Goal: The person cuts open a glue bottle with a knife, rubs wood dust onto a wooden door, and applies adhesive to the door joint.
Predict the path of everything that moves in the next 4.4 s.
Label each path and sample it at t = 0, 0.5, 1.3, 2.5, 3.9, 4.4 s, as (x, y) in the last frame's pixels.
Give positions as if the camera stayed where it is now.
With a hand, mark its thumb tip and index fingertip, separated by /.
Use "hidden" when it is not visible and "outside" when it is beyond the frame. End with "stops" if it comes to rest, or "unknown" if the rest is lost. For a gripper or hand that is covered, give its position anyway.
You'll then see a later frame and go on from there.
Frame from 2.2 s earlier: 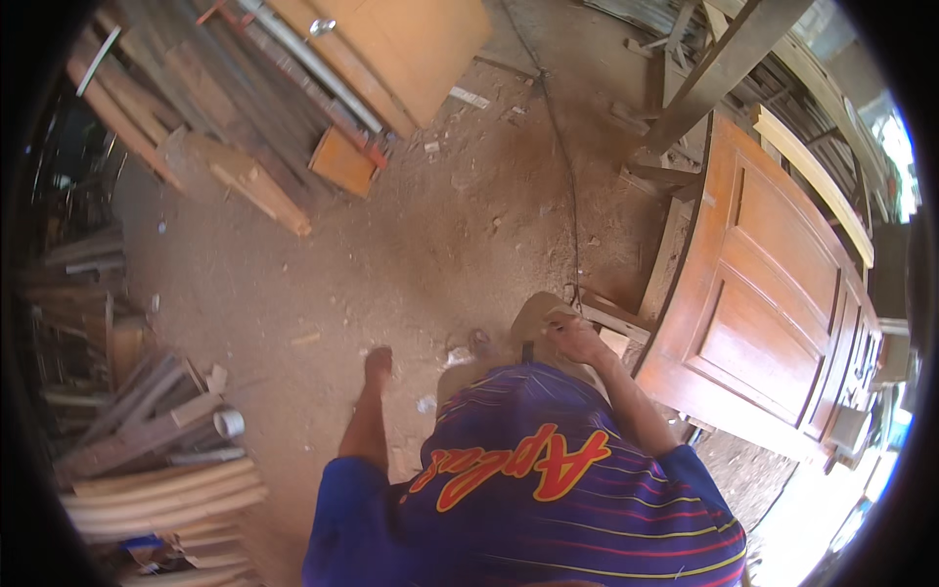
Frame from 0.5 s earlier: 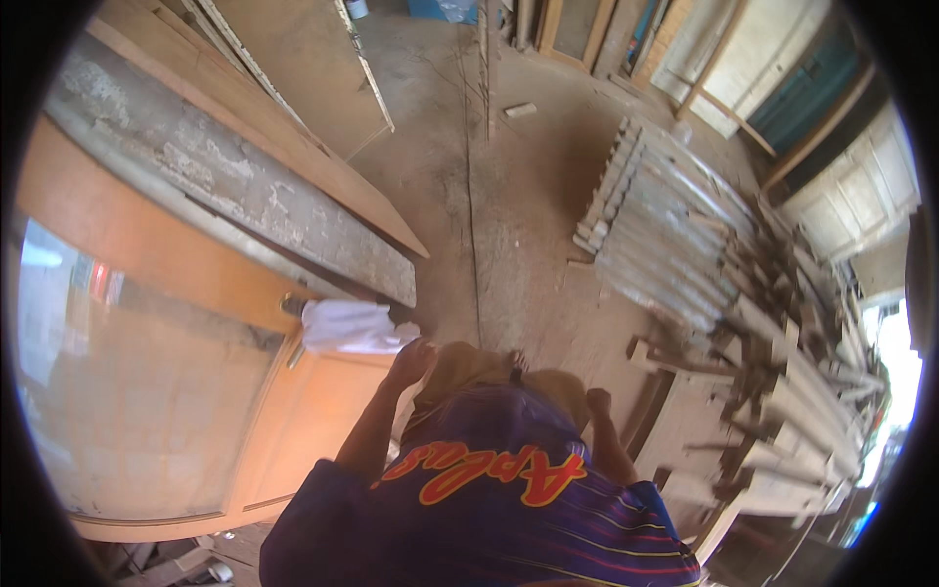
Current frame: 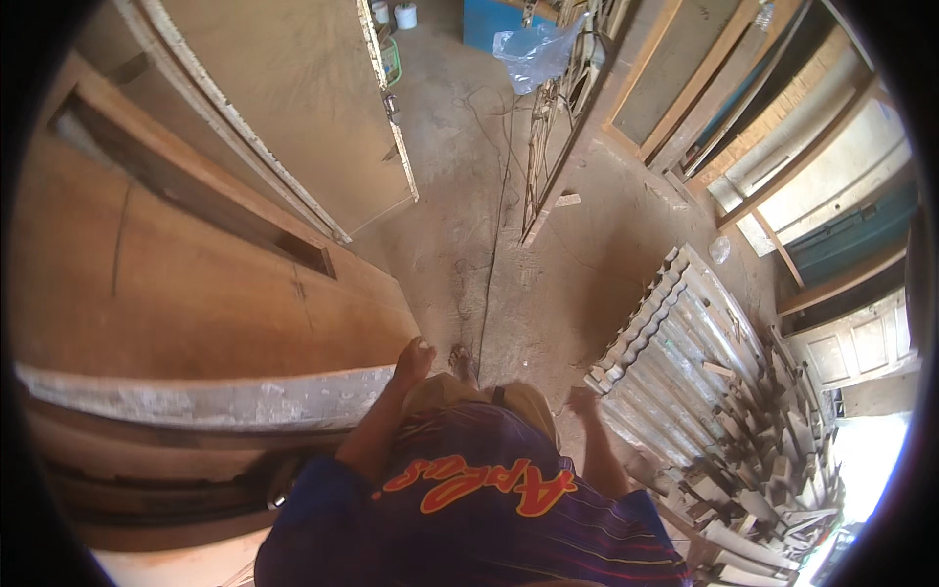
left hand: (435, 349)/(420, 335) (485, 177)/(478, 174) (417, 107)/(411, 112) (417, 35)/(418, 36) (413, 18)/(410, 25) (402, 11)/(400, 18)
right hand: (570, 390)/(569, 395) (542, 288)/(540, 289) (528, 136)/(527, 140) outside outside outside

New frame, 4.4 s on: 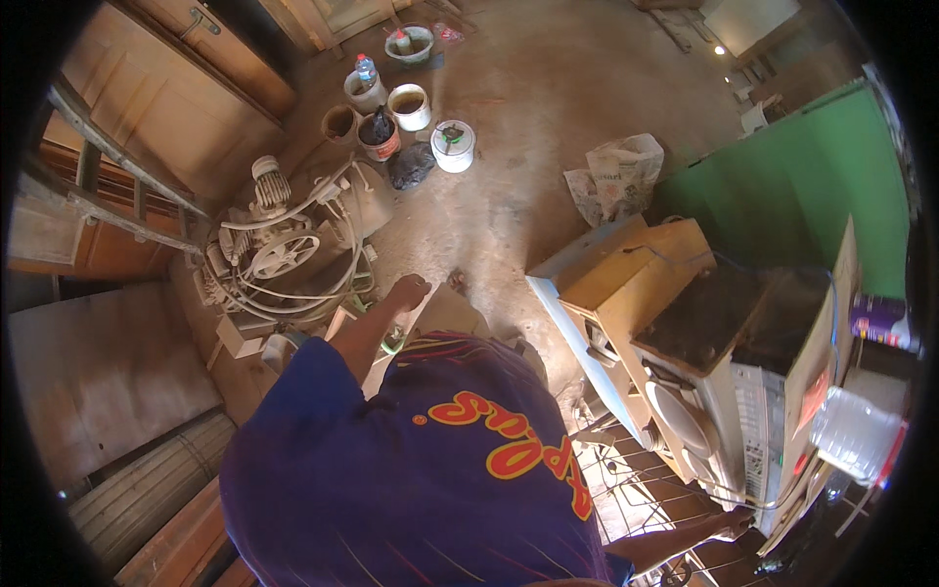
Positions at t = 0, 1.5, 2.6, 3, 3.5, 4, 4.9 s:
left hand: (429, 287)/(423, 289) (388, 145)/(389, 151) (523, 130)/(525, 137) (505, 58)/(511, 70) (490, 57)/(503, 66) (498, 49)/(512, 54) (439, 62)/(449, 70)
right hand: (757, 500)/(753, 503) (616, 206)/(614, 208) (407, 42)/(402, 39) (370, 73)/(364, 71) (361, 73)/(367, 76) (369, 95)/(373, 92) (336, 54)/(341, 54)

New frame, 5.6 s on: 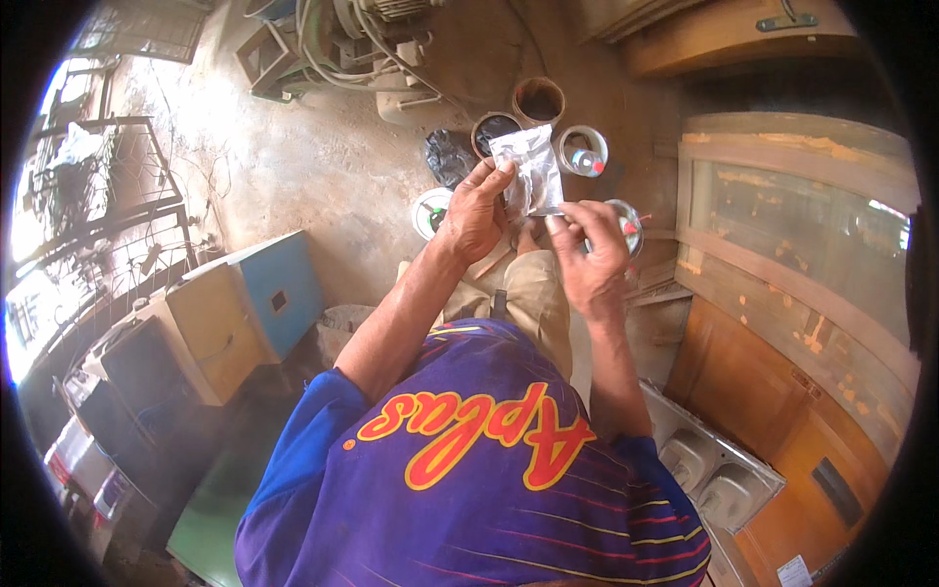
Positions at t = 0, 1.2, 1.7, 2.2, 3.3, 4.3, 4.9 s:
small clear plastic bag: (530, 169) (559, 192) (587, 152) hidden hidden hidden hidden
thin translucent nozzle tip: hidden (639, 258) (670, 255) (555, 190) (173, 168) hidden (74, 117)
left hand: (509, 162)/(518, 158) (550, 192)/(552, 184) (576, 168)/(571, 149) (555, 202)/(552, 181) (179, 180)/(183, 171) (88, 141)/(92, 136) (74, 121)/(75, 120)
right hand: (557, 219)/(566, 201) (643, 274)/(644, 270) (675, 266)/(673, 266) (570, 196)/(567, 189) (168, 164)/(168, 160) (80, 132)/(74, 133) (74, 113)/(74, 113)

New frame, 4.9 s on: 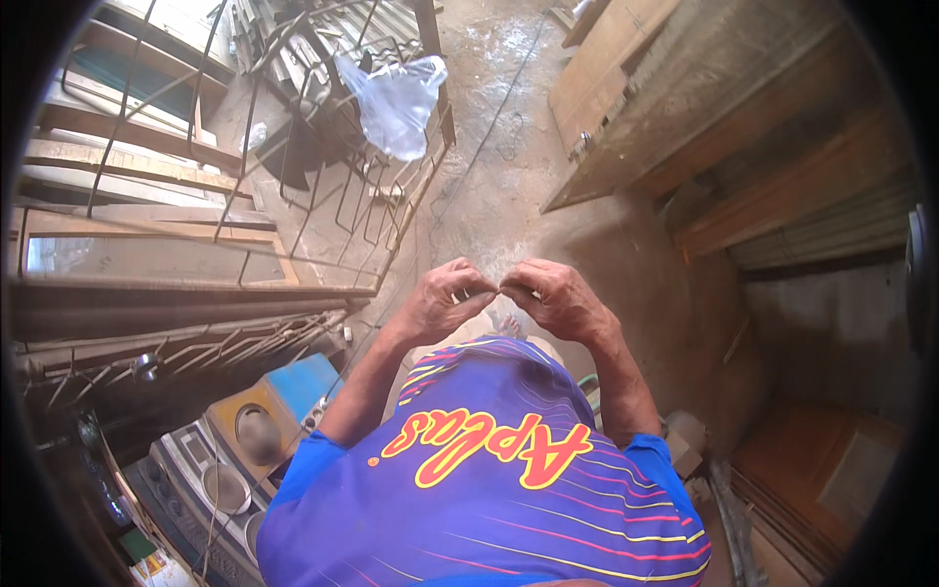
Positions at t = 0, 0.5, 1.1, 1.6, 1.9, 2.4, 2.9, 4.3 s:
thin translucent nozzle tip: (497, 289) hidden hidden hidden outside outside outside hidden
left hand: (488, 299)/(490, 291) (440, 121)/(442, 118) (486, 6)/(486, 4) outside outside outside outside outside
right hand: (509, 295)/(509, 285) (446, 106)/(449, 102) outside outside outside outside outside outside

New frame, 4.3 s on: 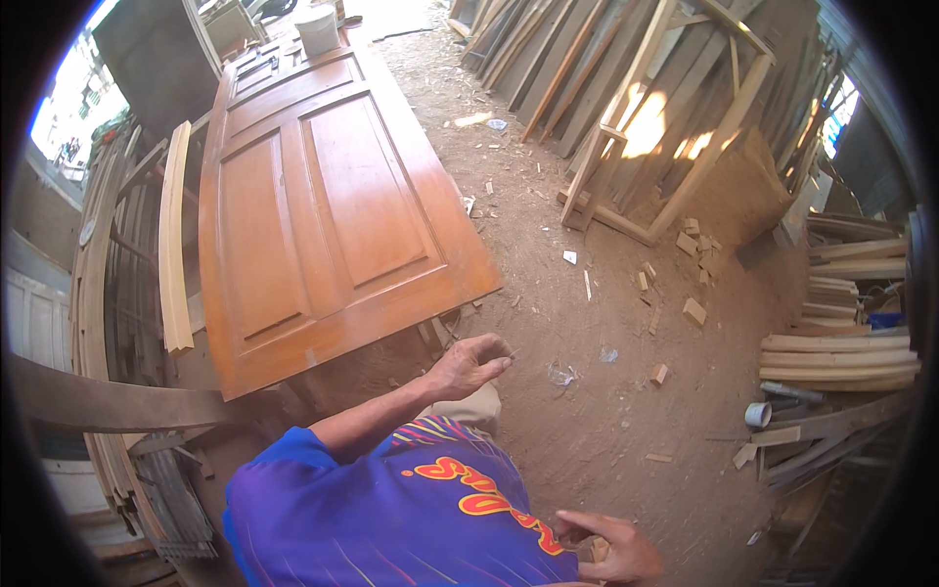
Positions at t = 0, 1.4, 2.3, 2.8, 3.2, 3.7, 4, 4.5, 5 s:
left hand: (509, 363)/(509, 357) (511, 92)/(509, 98) (443, 18)/(441, 22) (407, 17)/(406, 20) (369, 20)/(368, 23) (349, 47)/(348, 50) (345, 50)/(345, 54) (347, 51)/(346, 55) (339, 62)/(338, 66)
right hand: (566, 569)/(562, 514) (615, 84)/(588, 73) outside outside outside (388, 18)/(389, 22) (419, 35)/(425, 39) (419, 38)/(415, 42) (410, 37)/(410, 41)

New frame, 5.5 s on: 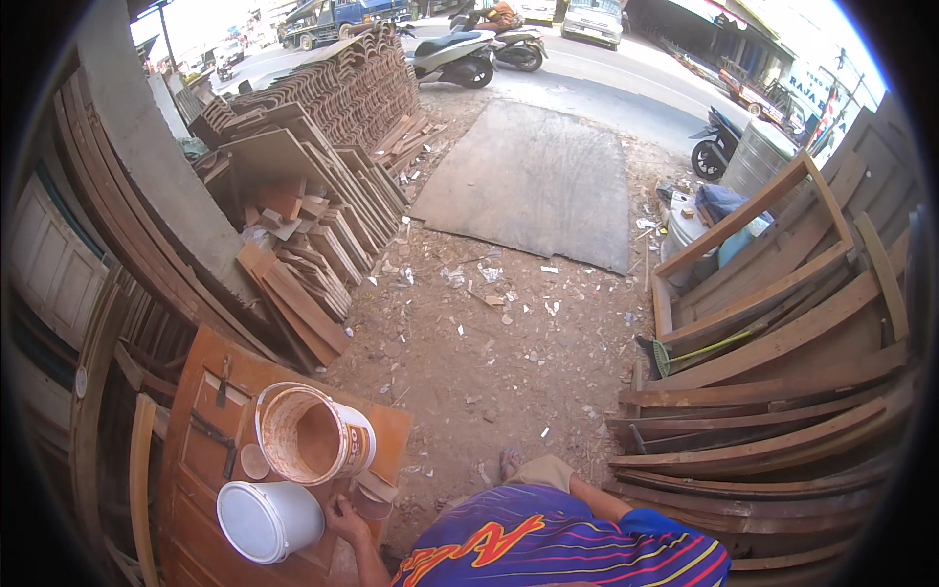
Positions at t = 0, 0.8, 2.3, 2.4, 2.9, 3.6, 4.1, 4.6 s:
small white glue bottle: hidden hidden (503, 438) (475, 440) (486, 426) (518, 412) (517, 397) (454, 359)
left hand: (339, 497)/(339, 496) (334, 502)/(332, 502) (467, 462)/(460, 442) (483, 453)/(477, 434) (490, 434)/(483, 423) (528, 417)/(521, 410) (525, 396)/(523, 390) (464, 358)/(454, 350)
right hand: (521, 484)/(525, 482) (533, 497)/(513, 485) (510, 441)/(505, 432) (487, 441)/(477, 432) (493, 414)/(498, 415) (526, 400)/(523, 410) (524, 386)/(523, 399) (456, 348)/(470, 364)

